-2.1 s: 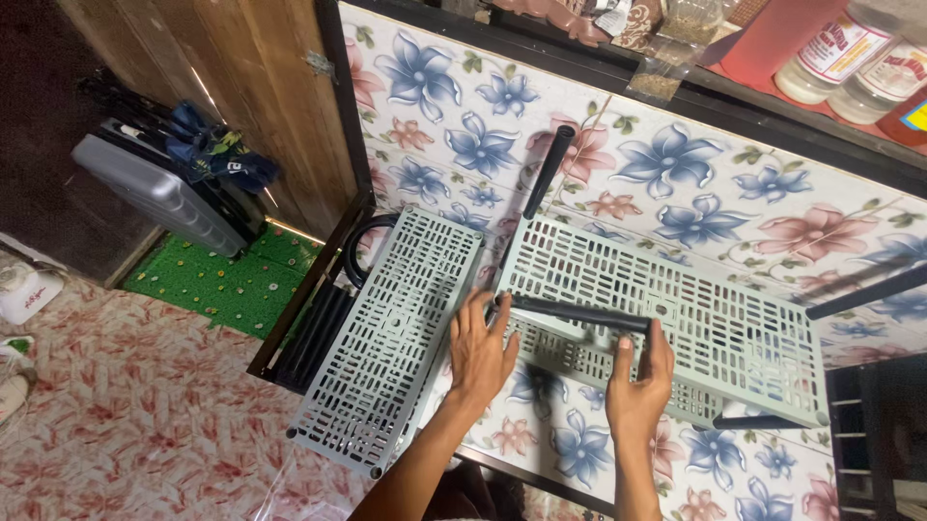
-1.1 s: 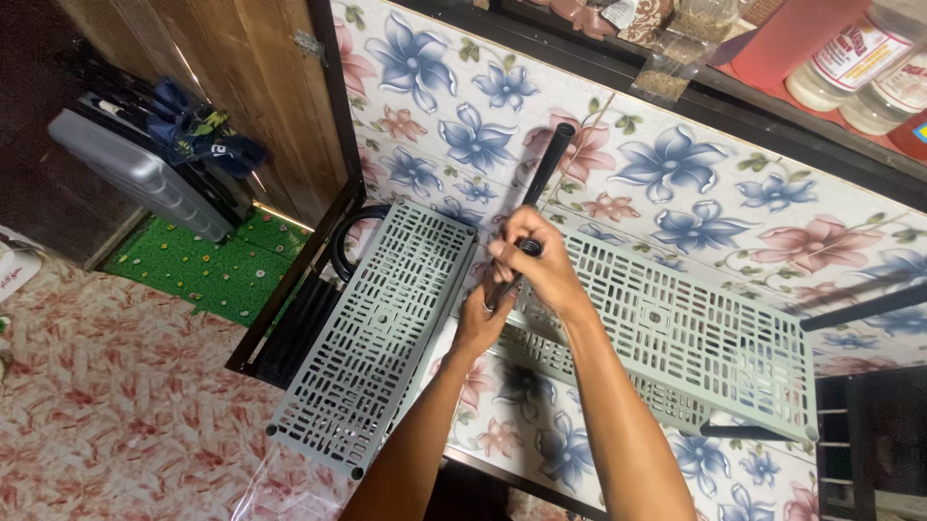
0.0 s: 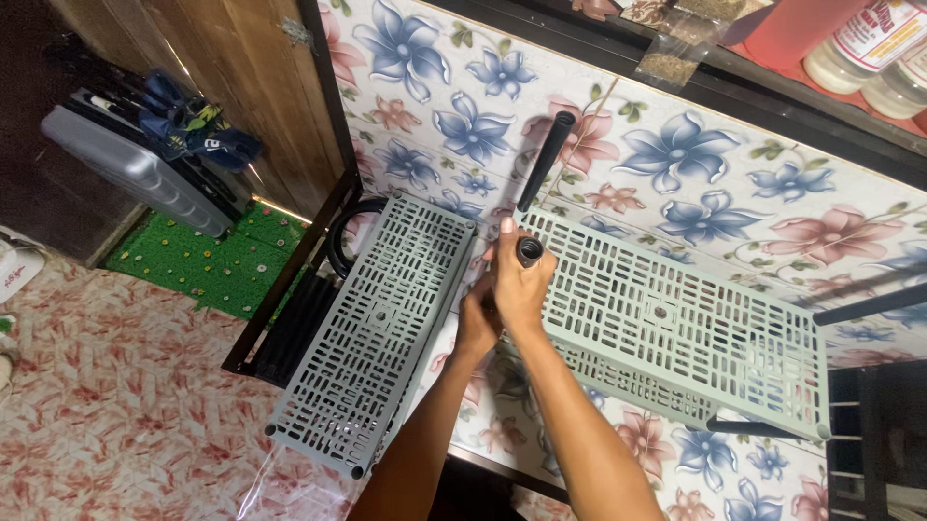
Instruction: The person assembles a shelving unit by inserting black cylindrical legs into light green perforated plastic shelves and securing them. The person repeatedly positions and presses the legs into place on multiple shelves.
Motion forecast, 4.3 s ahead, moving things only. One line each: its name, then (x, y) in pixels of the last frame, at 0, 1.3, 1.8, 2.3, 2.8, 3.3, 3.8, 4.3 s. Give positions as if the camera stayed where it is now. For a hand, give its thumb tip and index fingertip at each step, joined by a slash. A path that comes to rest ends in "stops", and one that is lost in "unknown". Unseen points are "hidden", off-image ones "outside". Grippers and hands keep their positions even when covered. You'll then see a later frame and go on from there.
left hand: (500, 285)/(505, 275) (511, 296)/(498, 268) stops
right hand: (502, 225)/(486, 257) (485, 241)/(464, 245) (489, 263)/(466, 233) (484, 239)/(477, 236) (498, 233)/(488, 224) (484, 253)/(463, 225) (494, 258)/(512, 180) (502, 231)/(494, 216)

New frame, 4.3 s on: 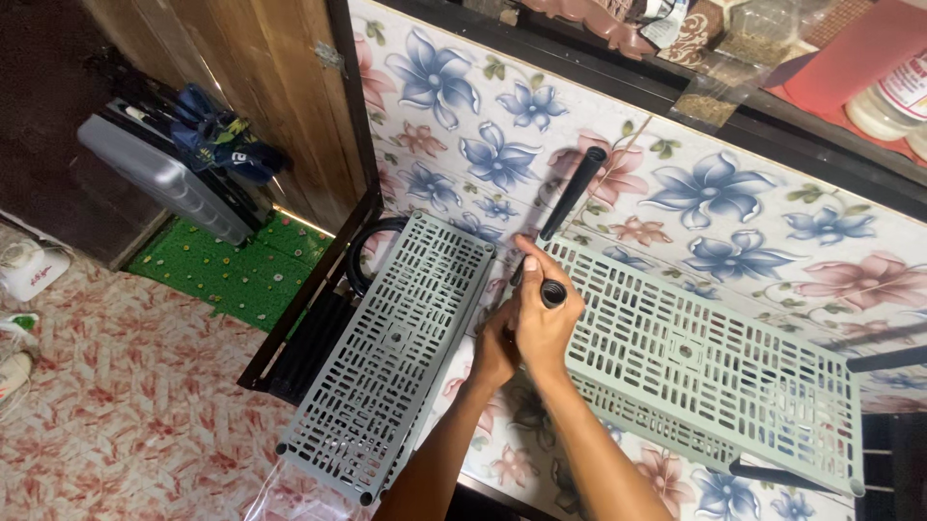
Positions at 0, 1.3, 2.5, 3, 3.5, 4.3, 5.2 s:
left hand: (528, 326)/(526, 300) (528, 324)/(527, 299) (531, 326)/(525, 317) (532, 320)/(527, 304) (532, 323)/(530, 299) (537, 326)/(530, 296) (512, 343)/(507, 299)
right hand: (526, 262)/(518, 245) (528, 260)/(517, 248) (503, 288)/(480, 270) (513, 287)/(514, 234) (526, 261)/(516, 249) (530, 268)/(518, 293) (509, 316)/(518, 294)

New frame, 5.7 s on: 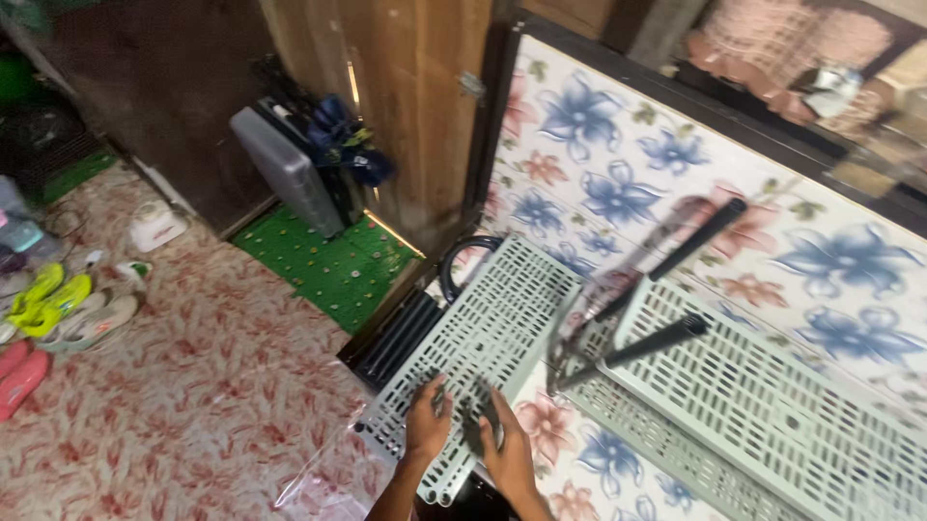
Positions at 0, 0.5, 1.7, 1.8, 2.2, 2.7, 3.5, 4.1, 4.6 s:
black cylindrical leg: hidden (393, 339) (609, 431) (668, 443) (705, 420) (829, 510) outside outside outside
left hand: (449, 393)/(442, 373) (368, 365)/(357, 355) (547, 422)/(537, 382) (595, 442)/(592, 389) (650, 450)/(660, 388) (759, 518)/(779, 449) outside outside outside
right hand: (483, 419)/(496, 390) (423, 321)/(423, 297) (653, 484)/(695, 474) (699, 506)/(754, 504) (740, 485)/(789, 471) outside outside outside outside

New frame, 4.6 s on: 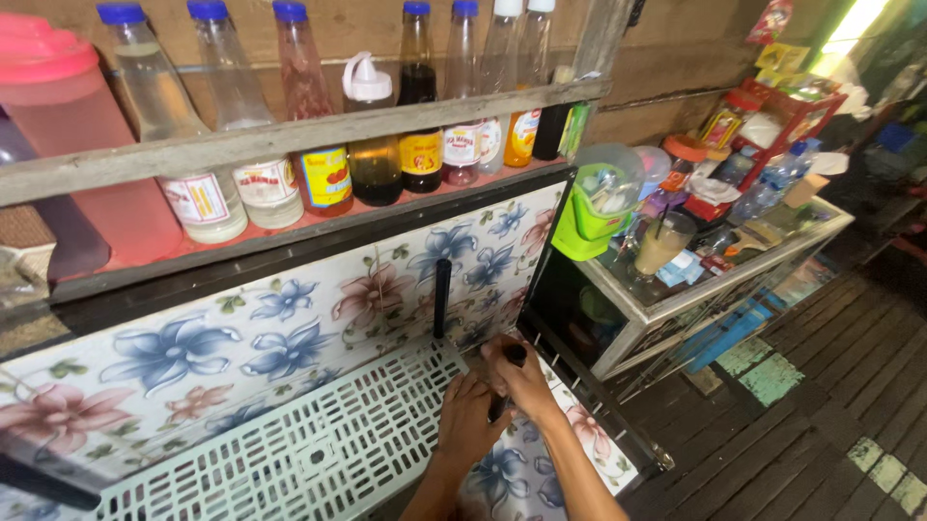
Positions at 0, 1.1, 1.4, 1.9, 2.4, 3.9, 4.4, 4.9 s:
left hand: (514, 411)/(499, 397) (505, 419)/(494, 407) (501, 414)/(490, 392) (500, 412)/(492, 397) (502, 411)/(494, 389) (505, 410)/(497, 383) (502, 419)/(493, 388) (493, 413)/(487, 399)
right hand: (485, 349)/(492, 361) (483, 340)/(470, 342) (471, 354)/(462, 340) (484, 335)/(475, 340) (471, 362)/(450, 351) (478, 363)/(454, 344) (466, 361)/(458, 343) (474, 336)/(462, 322)

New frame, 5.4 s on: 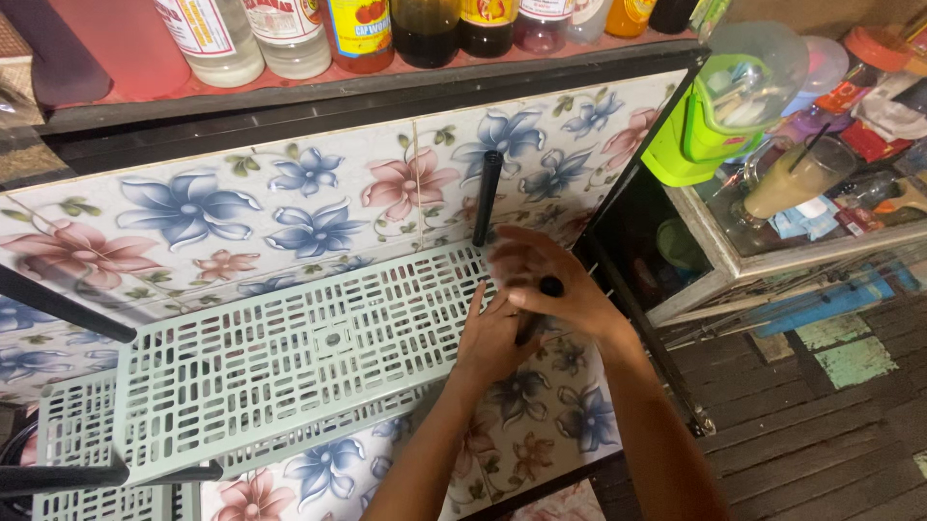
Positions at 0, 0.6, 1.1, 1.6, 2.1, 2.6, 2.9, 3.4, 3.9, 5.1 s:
left hand: (539, 341)/(522, 317) (539, 338)/(533, 306) (536, 340)/(535, 313) (540, 342)/(531, 319) (541, 342)/(534, 320) (538, 337)/(534, 305) (541, 345)/(523, 312) (527, 340)/(525, 294) (538, 347)/(524, 332) (539, 350)/(524, 328)
right hand: (514, 293)/(500, 264) (511, 275)/(502, 253) (530, 257)/(524, 231) (512, 296)/(493, 266) (516, 276)/(516, 244) (534, 259)/(530, 246) (515, 293)/(506, 253) (528, 265)/(522, 255) (510, 277)/(495, 277) (517, 304)/(498, 262)

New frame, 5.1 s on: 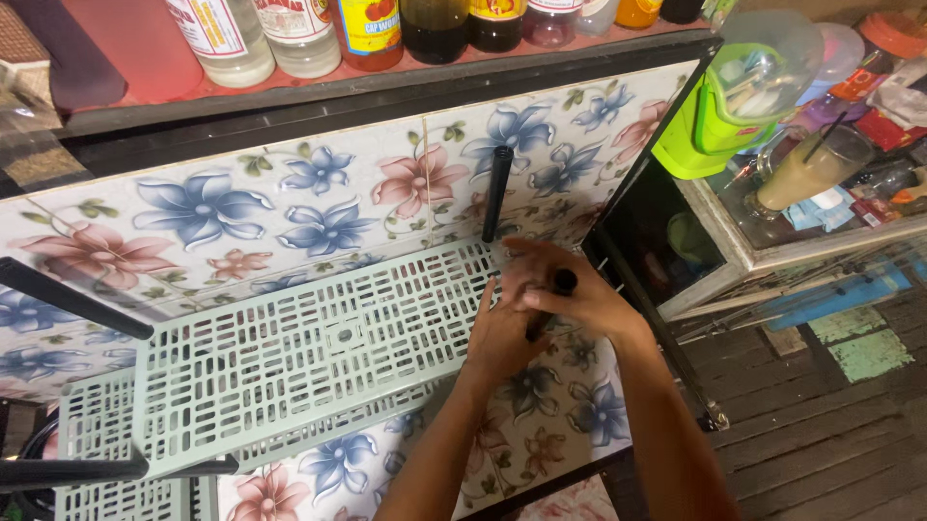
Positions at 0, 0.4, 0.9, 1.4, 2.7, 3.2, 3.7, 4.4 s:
left hand: (548, 343)/(533, 321) (542, 333)/(541, 314) (553, 342)/(538, 322) (542, 335)/(538, 309) (301, 427)/(268, 384) (249, 446)/(201, 409) (250, 375)/(206, 350) (195, 329)/(135, 309)
right hand: (527, 298)/(508, 255) (537, 262)/(529, 244) (520, 285)/(495, 272) (539, 269)/(527, 265) (487, 341)/(541, 323) (414, 380)/(422, 349) (473, 331)/(475, 299) (469, 256)/(470, 227)

